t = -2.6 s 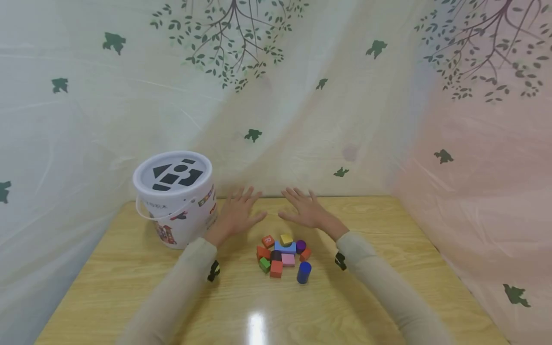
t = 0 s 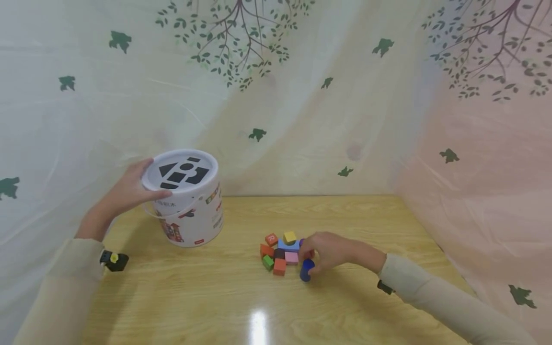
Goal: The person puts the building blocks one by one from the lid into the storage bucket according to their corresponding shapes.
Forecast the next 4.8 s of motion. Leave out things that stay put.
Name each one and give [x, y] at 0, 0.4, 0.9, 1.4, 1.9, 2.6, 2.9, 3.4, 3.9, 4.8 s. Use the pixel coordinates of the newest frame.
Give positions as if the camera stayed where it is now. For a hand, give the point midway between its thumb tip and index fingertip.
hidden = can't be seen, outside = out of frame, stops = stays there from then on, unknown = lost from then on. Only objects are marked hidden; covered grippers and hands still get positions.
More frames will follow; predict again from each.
dark blue cylinder block: [306, 270] [305, 263] [289, 221] [258, 171] [219, 146] [191, 151] [188, 154] [187, 159] [188, 163] hidden
right hand: [306, 269] [306, 260] [289, 217] [260, 165] [220, 137] [190, 144] [187, 145] [186, 150] [191, 152] [199, 152]

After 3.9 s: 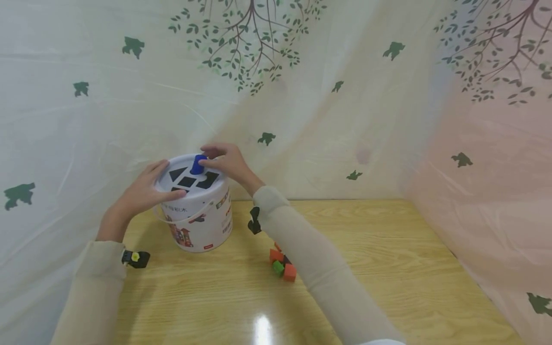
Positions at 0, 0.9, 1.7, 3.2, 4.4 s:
right hand: [201, 156] [209, 155] [237, 158] [298, 227] [300, 238]

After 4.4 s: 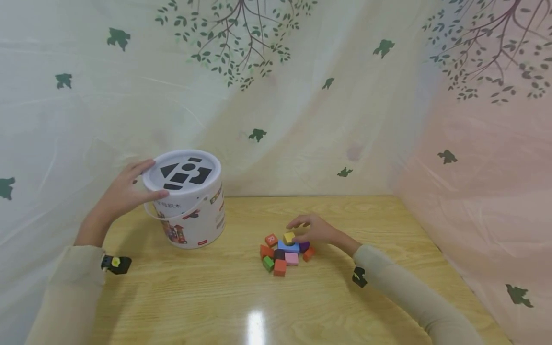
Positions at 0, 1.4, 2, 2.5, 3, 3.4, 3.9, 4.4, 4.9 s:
yellow cube block: [289, 238] [287, 232] [286, 228] [276, 204] [252, 170] [223, 157] [201, 159] [189, 164] [184, 170]
right hand: [290, 234] [288, 232] [287, 227] [278, 205] [253, 170] [224, 157] [204, 159] [191, 165] [185, 170]

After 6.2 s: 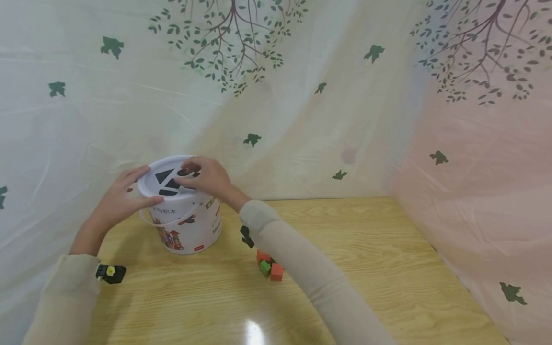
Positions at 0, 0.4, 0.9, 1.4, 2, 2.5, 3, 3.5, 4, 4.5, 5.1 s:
right hand: [180, 175] [196, 170] [230, 173] [262, 203] [267, 227] [265, 237] [266, 244] [268, 244] [268, 244] [267, 244] [267, 239]

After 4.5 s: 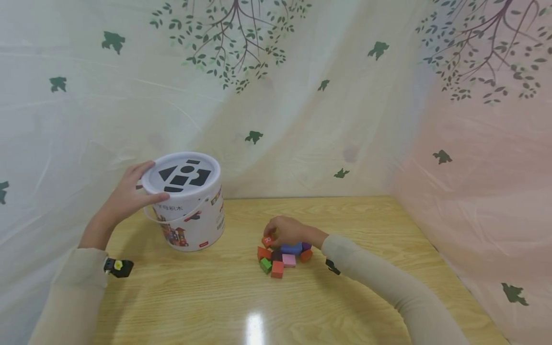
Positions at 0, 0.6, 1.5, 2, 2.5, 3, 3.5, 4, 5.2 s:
orange-red cube with white print: [267, 241] [267, 236] [259, 203] [247, 183] [223, 169] [202, 168] [187, 172] [180, 175] hidden
right hand: [268, 242] [268, 236] [261, 204] [248, 184] [225, 170] [204, 170] [188, 174] [182, 177] [182, 177]

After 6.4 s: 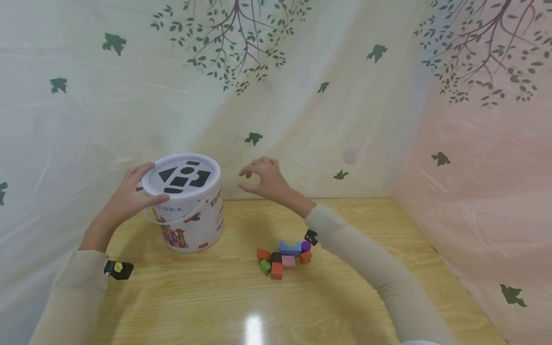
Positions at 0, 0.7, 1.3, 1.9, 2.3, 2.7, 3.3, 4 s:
right hand: [240, 180] [273, 212] [284, 234] [293, 245] [297, 246] [296, 243] [292, 241] [291, 236]

